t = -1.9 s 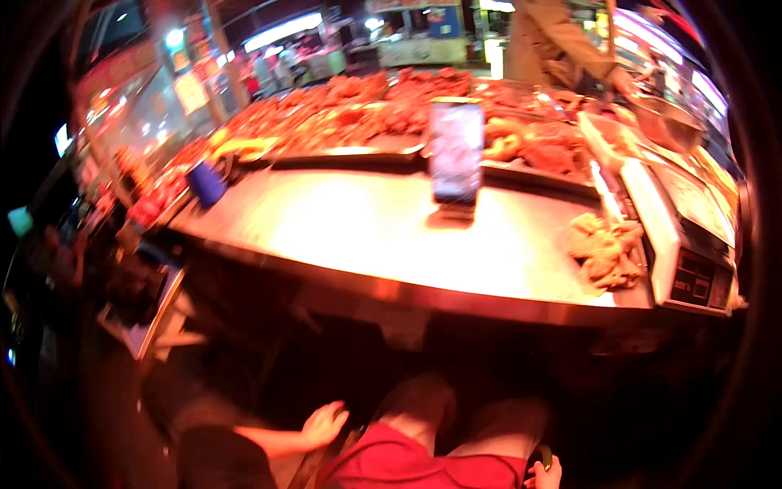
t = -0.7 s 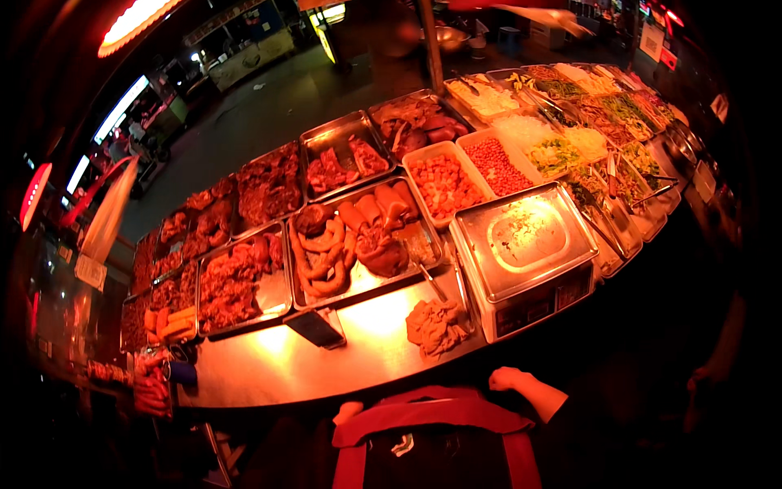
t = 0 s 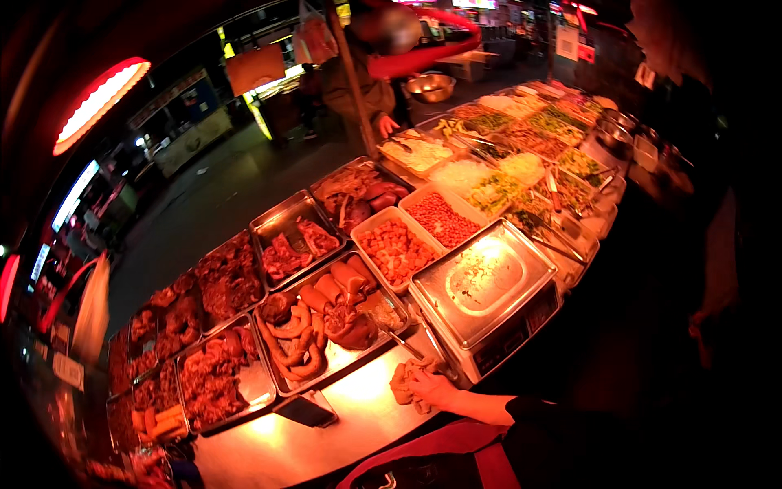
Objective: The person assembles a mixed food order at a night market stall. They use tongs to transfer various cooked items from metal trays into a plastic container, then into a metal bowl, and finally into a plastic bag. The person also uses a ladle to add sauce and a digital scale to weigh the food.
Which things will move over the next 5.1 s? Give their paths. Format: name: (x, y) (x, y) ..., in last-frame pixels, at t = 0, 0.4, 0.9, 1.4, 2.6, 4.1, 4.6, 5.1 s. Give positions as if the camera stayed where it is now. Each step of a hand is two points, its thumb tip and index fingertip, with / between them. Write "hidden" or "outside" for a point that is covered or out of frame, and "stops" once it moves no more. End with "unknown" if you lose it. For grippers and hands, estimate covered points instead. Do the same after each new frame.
white plastic tub of peanuts: hidden hidden hidden hidden hidden hidden (563, 304) (616, 316)
metal tongs: (602, 181) (602, 181) (602, 181) (602, 181) (571, 164) (593, 165) stops
left hand: (343, 449)/(336, 445) (432, 419)/(423, 417) (526, 364)/(519, 365) (546, 345)/(538, 350) (543, 204)/(536, 205) (522, 294)/(516, 294) (576, 324)/(569, 325) (638, 341)/(633, 345)
right hand: (414, 394)/(405, 387) (508, 353)/(503, 346) (626, 292)/(625, 286) (605, 180)/(596, 172) (588, 159)/(582, 153) (620, 189)/(612, 181) (595, 206)/(594, 213) (603, 214)/(601, 216)

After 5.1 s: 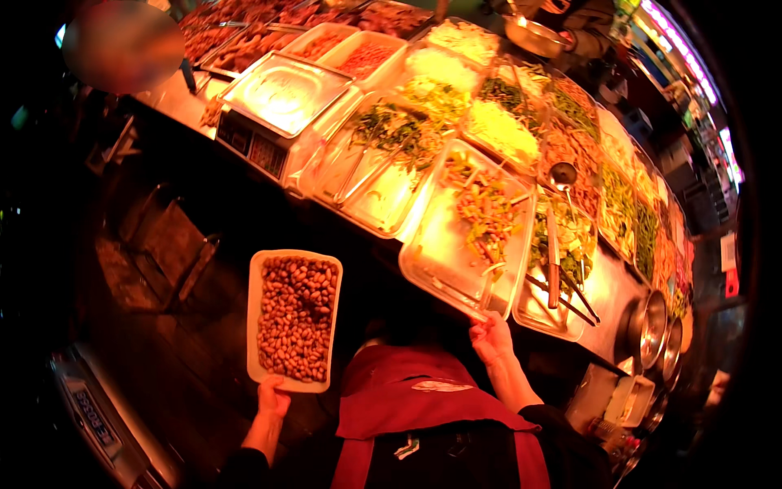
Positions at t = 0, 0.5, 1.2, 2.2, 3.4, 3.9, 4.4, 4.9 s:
white plastic tub of peanuts: (295, 320) (407, 220) (448, 211) (508, 232) stops
clear plastic tray for celery and peanut salad: (470, 230) (559, 219) (547, 216) (407, 221) (418, 218) (420, 216) (425, 209) (417, 203)
metal tongs: (567, 293) (567, 293) (567, 293) (549, 285) (428, 172) (501, 231) (469, 233) (499, 324)
left hand: (281, 379)/(277, 371) (358, 297)/(358, 269) (453, 246)/(456, 232) (367, 312)/(380, 296) (358, 289)/(361, 270) (364, 281)/(364, 264) (368, 274)/(369, 262) (367, 259)/(368, 252)
right hand: (485, 313)/(482, 310) (577, 317)/(571, 314) (563, 317)/(558, 317) (567, 316)/(575, 284) (438, 235)/(454, 206) (498, 277)/(523, 254) (467, 276)/(491, 245) (527, 359)/(535, 329)

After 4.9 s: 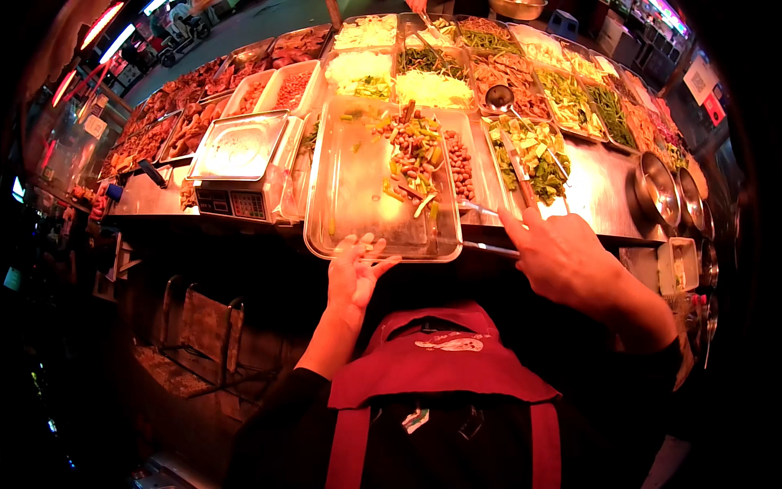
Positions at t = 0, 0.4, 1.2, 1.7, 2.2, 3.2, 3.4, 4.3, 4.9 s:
clear plastic tray for celery and peanut salad: (382, 180) (392, 177) (381, 184) (370, 179) (385, 186) (378, 190) (376, 189) (383, 187) (368, 186)
metal tongs: (483, 229) (463, 171) (456, 160) (431, 209) (447, 162) (417, 160) (454, 161) (449, 151) (450, 138)
left hand: (359, 240)/(359, 236) (364, 248)/(363, 235) (354, 247)/(351, 241) (351, 251)/(344, 234) (358, 261)/(353, 247) (354, 263)/(348, 248) (350, 259)/(345, 243) (353, 259)/(348, 242) (345, 256)/(340, 243)
right hand: (528, 248)/(519, 218) (514, 203)/(507, 169) (474, 187)/(480, 162) (474, 250)/(478, 203) (469, 188)/(473, 161) (442, 185)/(435, 159) (486, 203)/(491, 176) (477, 188)/(478, 161) (471, 179)/(486, 149)

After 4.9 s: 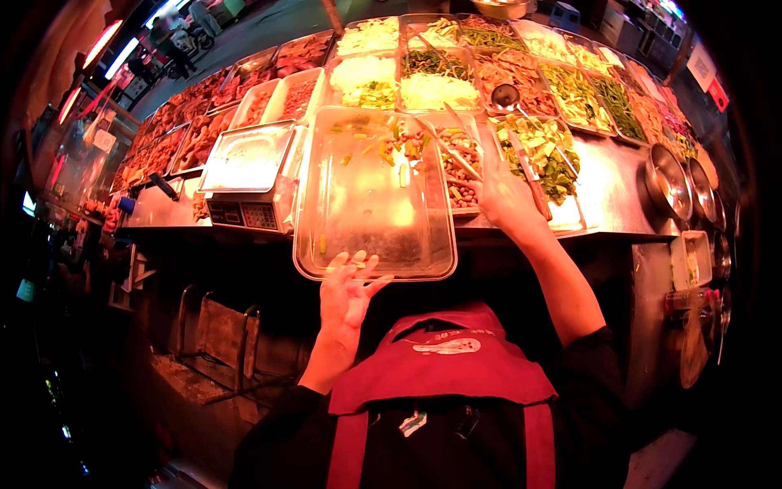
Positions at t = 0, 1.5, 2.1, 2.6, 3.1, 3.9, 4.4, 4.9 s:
clear plastic tray for celery and peanut salad: (374, 194) (380, 195) (379, 199) (377, 199) (369, 199) (370, 204) (321, 201) (236, 167)
metal tongs: (455, 142) (451, 205) (443, 152) (456, 151) (425, 164) (454, 152) (460, 141) (465, 163)
left hand: (354, 266)/(349, 252) (363, 268)/(356, 252) (361, 273)/(356, 257) (358, 271)/(353, 257) (352, 274)/(346, 257) (352, 277)/(346, 261) (325, 264)/(328, 261) (233, 205)/(245, 200)
right hand: (478, 183)/(491, 151) (485, 240)/(491, 200) (479, 189)/(475, 163) (488, 183)/(487, 160) (456, 193)/(460, 162) (480, 184)/(476, 157) (486, 185)/(500, 153) (480, 204)/(494, 176)

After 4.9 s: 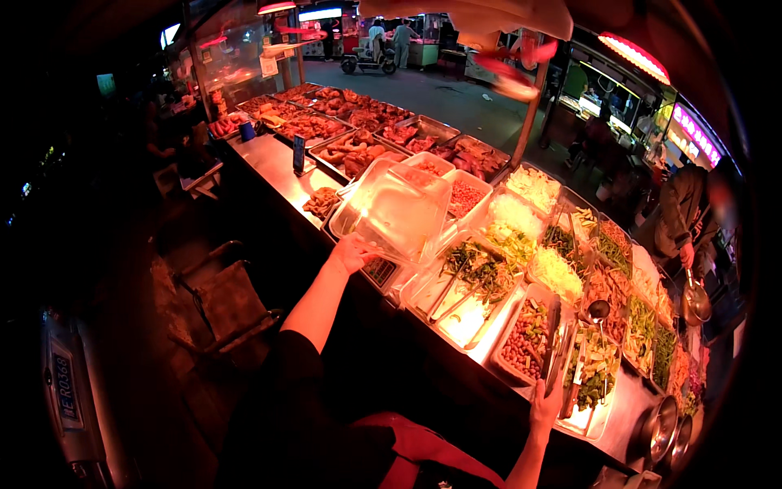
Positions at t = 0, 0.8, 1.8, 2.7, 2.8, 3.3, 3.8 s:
white plastic tub of peanuts: (528, 336) (528, 336) (528, 336) (517, 335) (523, 339) (519, 327) (422, 328)
clear plastic tray of dark leafy greens: (466, 291) (466, 291) (466, 291) (466, 291) (466, 291) (466, 291) (498, 297)
metal tongs: (561, 348) (552, 334) (572, 341) (641, 370) (628, 379) (619, 356) (619, 356)
left hand: (360, 236)/(370, 240) (245, 231)/(192, 217) (112, 158)/(99, 128) (493, 358)/(493, 362) (498, 361)/(497, 360) (477, 366)/(477, 356) (360, 378)/(363, 367)
right hand: (541, 380)/(562, 366) (537, 375)/(555, 363) (553, 365)/(548, 359) (595, 419)/(612, 411) (578, 428)/(601, 414) (540, 389)/(538, 383) (490, 336)/(498, 329)

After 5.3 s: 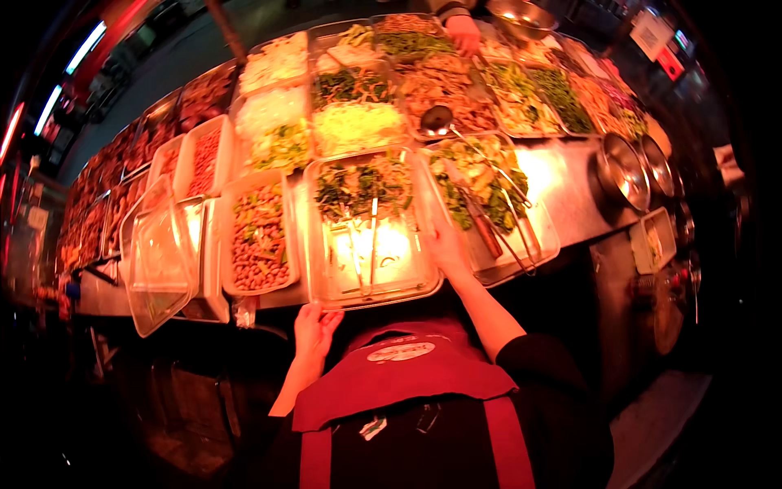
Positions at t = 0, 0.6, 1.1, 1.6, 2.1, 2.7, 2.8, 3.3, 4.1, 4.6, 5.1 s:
clear plastic tray of dark leafy greens: (371, 227) (366, 231) (354, 230) stops
clear plastic tray of chopped green vegetables: (491, 208) (483, 207) (470, 206) (465, 211) stops
metal tongs: (503, 214) (503, 214) (503, 214) (503, 214) (493, 217) (475, 216) (455, 226) (360, 195) (343, 195) (372, 181) (574, 199)
metal tongs: (364, 248) (364, 248) (364, 248) (364, 248) (364, 248) (334, 219) (320, 225) (299, 265) (281, 273) (282, 274) (468, 229)
left hand: (316, 301)/(320, 301) (317, 305)/(309, 290) (310, 303)/(304, 292) (302, 313)/(315, 311) (346, 297)/(347, 301) (342, 264)/(337, 260) (334, 275)/(329, 273) (338, 309)/(334, 311) (329, 313)/(328, 315) (327, 321)/(325, 323) (429, 284)/(422, 282)
right hand: (433, 234)/(433, 229) (530, 215)/(534, 201) (518, 219)/(519, 206) (508, 214)/(522, 193) (488, 251)/(504, 213) (503, 247)/(508, 209) (499, 232)/(492, 197) (420, 174)/(420, 168) (422, 180)/(414, 171) (432, 187)/(428, 176) (527, 237)/(541, 208)

